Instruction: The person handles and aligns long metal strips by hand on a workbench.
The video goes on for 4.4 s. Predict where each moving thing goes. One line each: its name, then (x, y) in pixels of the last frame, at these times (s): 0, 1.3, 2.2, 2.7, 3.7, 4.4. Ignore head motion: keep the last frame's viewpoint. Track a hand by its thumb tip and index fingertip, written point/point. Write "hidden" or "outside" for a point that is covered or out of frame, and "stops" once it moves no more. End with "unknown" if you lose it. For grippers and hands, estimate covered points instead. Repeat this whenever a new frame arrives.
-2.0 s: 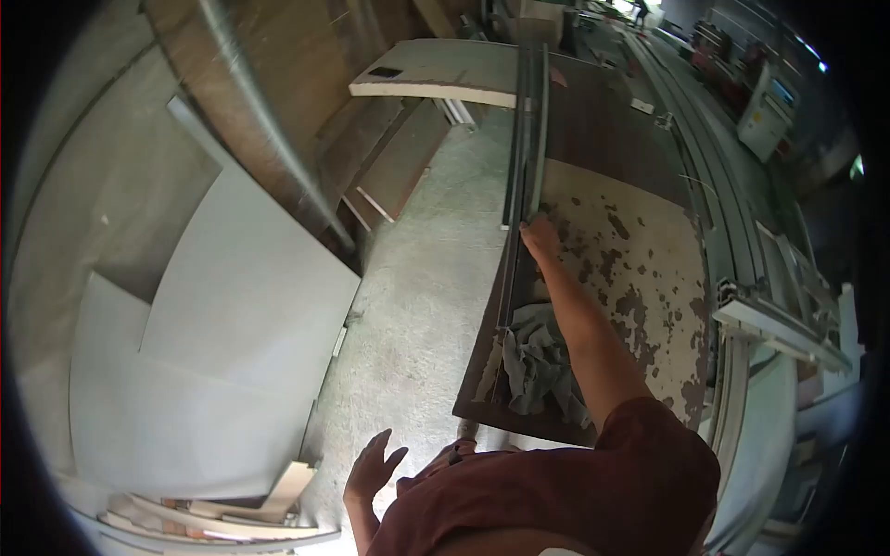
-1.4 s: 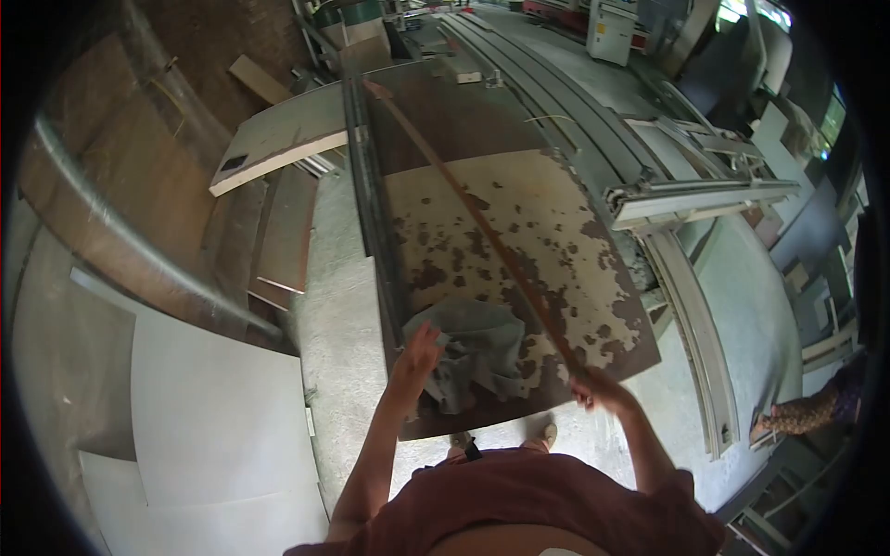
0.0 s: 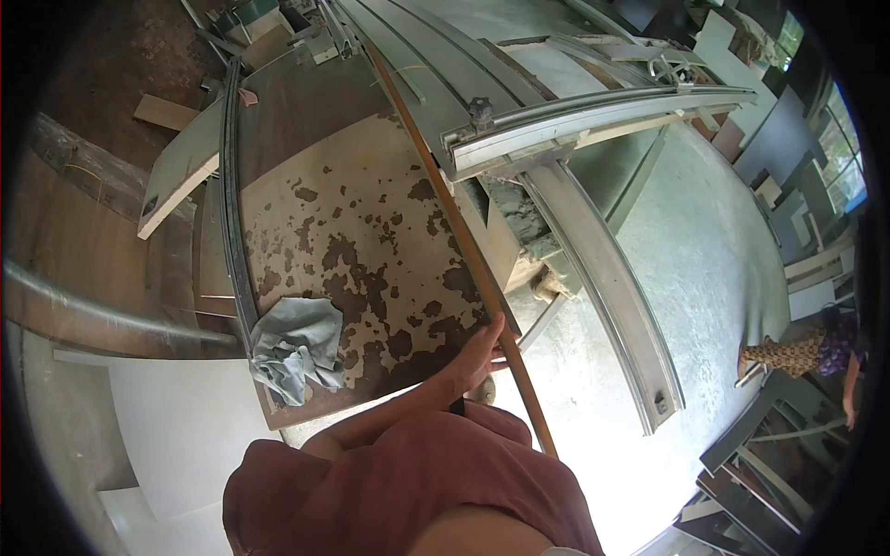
brown wood-grain strip with grey-green side: (466, 243) (478, 266) (407, 266) (462, 244) (443, 214) (423, 179)
left hand: (498, 315)/(511, 325) (511, 378)/(525, 401) (426, 325)/(480, 336) (473, 318)/(514, 334) (453, 277)/(494, 295) (406, 276)/(430, 276)
right hand: (571, 484)/(552, 489) (565, 553)/(565, 554) (579, 508)/(583, 509) (557, 515)/(558, 512) (546, 485)/(554, 485) (514, 402)/(528, 403)

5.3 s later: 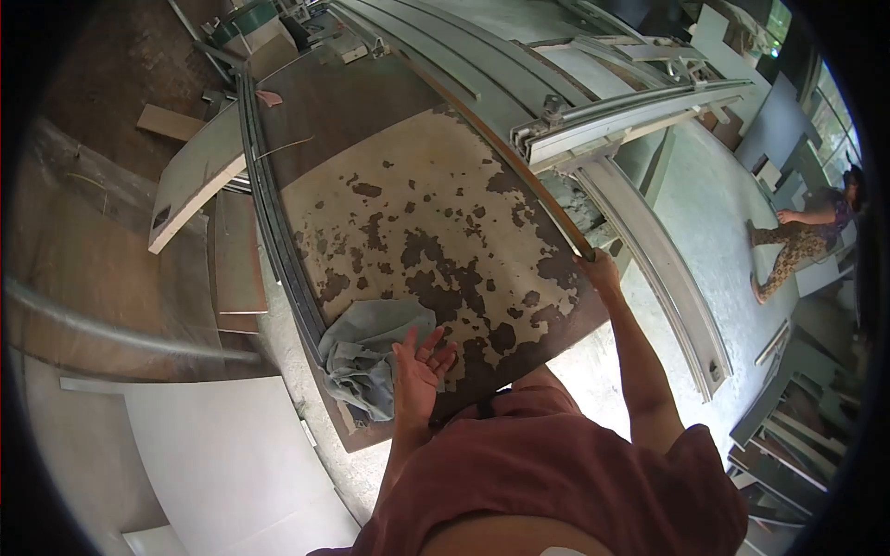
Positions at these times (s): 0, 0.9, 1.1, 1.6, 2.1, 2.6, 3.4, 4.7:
brown wood-grain strip with grey-green side: (476, 122) (454, 91) (453, 87) (443, 82) (438, 78) (433, 64) (417, 65) (407, 55)
left hand: (392, 347)/(417, 326) (422, 350)/(437, 334) (430, 347)/(444, 331) (453, 336)/(462, 324) (468, 338)/(468, 333) (473, 330)/(466, 332) (469, 314)/(464, 320) (437, 59)/(440, 83)
right hand: (574, 258)/(588, 260) (534, 200)/(547, 180) (540, 199)/(540, 172) (516, 182)/(513, 154) (487, 144)/(499, 150) (494, 145)/(482, 114) (463, 116)/(460, 102) (440, 84)/(437, 78)

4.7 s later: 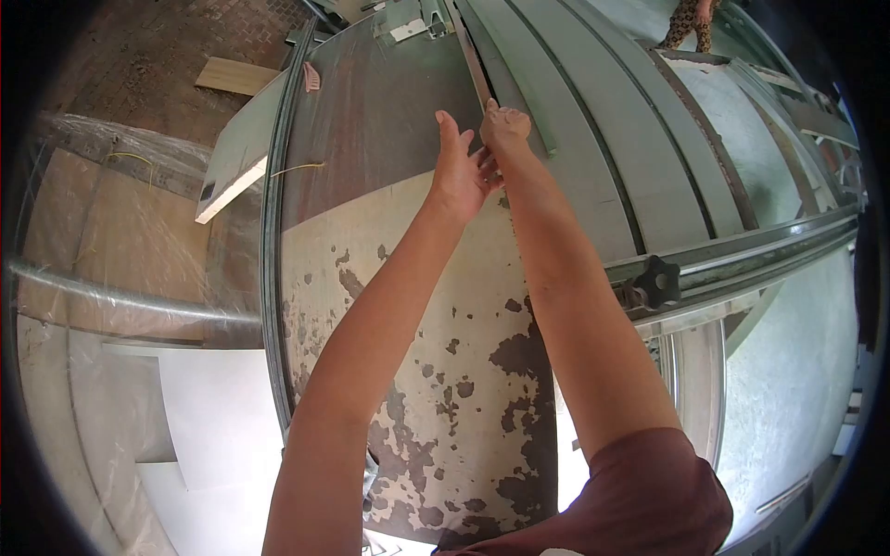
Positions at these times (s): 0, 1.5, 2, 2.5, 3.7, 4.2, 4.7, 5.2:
brown wood-grain strip with grey-green side: (466, 44) (475, 203) (424, 273) (371, 296) (351, 292) stops
long dark metal strip: hidden hidden hidden hidden (218, 346) (212, 349) (214, 316) (208, 290)
left hand: (439, 113)/(470, 137) (440, 347)/(480, 349) (412, 480)/(412, 488) (360, 467)/(374, 447) (286, 433)/(278, 429) (287, 432)/(276, 432) (278, 403)/(263, 398) (280, 397)/(266, 392)
right hand: (491, 117)/(492, 103) (457, 525)/(477, 500) outside/(449, 550) (400, 555)/(414, 540) outside/(422, 553) (379, 554)/(381, 545) outside/(394, 551) outside/(411, 551)

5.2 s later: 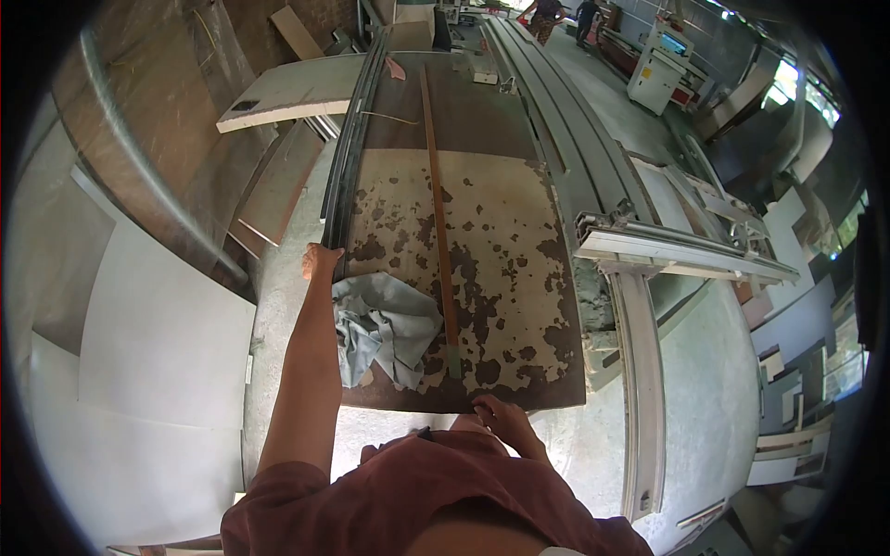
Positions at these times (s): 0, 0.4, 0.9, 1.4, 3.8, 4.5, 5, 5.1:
long dark metal strip: (355, 128) (356, 118) (389, 180) (442, 260) hidden (530, 473) (541, 486) (543, 486)
left hand: (342, 252)/(316, 250) (351, 215)/(347, 231) (437, 328)/(455, 342) (506, 413)/(510, 415) unknown
right hand: (481, 410)/(480, 403) (475, 413)/(474, 406) (503, 400)/(496, 384) (521, 480)/(522, 463) unknown

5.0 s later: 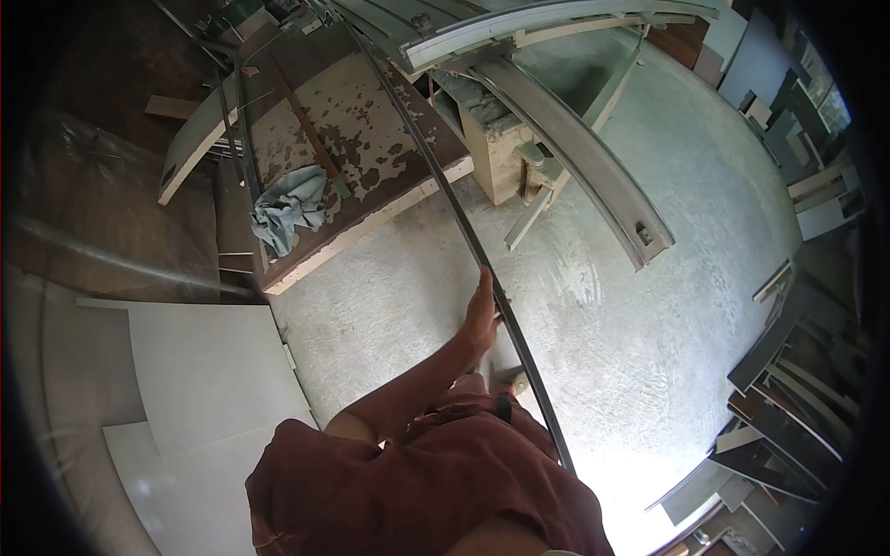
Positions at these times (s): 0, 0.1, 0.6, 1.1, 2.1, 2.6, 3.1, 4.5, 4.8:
long dark metal strip: (473, 243) (472, 241) (477, 230) (482, 228) (490, 231) (488, 204) (491, 188) (392, 77) (391, 71)
left hand: (483, 269)/(498, 281) (477, 257)/(493, 268) (470, 211)/(489, 224) (470, 199)/(483, 211) (504, 218)/(475, 213) (499, 179)/(466, 174) (502, 154)/(464, 140) (406, 64)/(388, 66) (401, 61)/(385, 63)
right hand: (593, 528)/(593, 528) (593, 530)/(593, 530) (573, 546)/(572, 542) (576, 523)/(575, 521) (589, 503)/(590, 505) (601, 488)/(602, 493) (597, 479)/(597, 483) (509, 309)/(516, 312) (496, 258)/(505, 259)

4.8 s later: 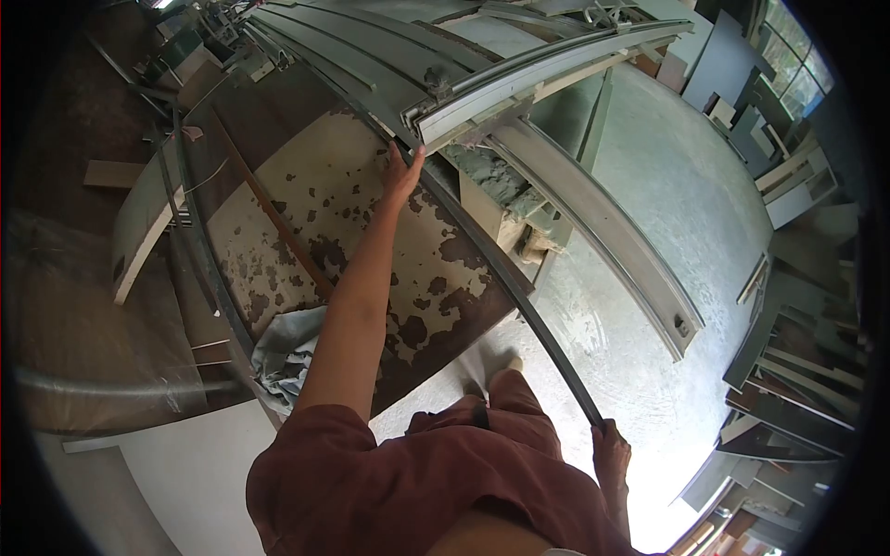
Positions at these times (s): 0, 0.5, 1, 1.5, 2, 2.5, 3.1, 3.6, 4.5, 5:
long dark metal strip: (428, 181) (402, 138) (401, 111) (386, 95) (359, 73) (351, 79) (338, 72) (322, 66) (316, 71) (311, 75)
left hand: (425, 149)/(391, 143) (426, 139)/(393, 132) (427, 120)/(393, 123) (431, 122)/(401, 131) (399, 123)/(371, 117) (389, 125)/(366, 126) (369, 110)/(352, 108) (354, 96)/(341, 99) (351, 103)/(346, 100) (350, 105)/(340, 100)
right hand: (596, 430)/(604, 428) (584, 363)/(591, 361) (552, 285)/(560, 289) (509, 227)/(522, 231) (462, 200)/(466, 187) (426, 164)/(426, 153) (399, 158)/(408, 141) (385, 140)/(380, 116) (356, 106)/(354, 93) (345, 98)/(346, 88)

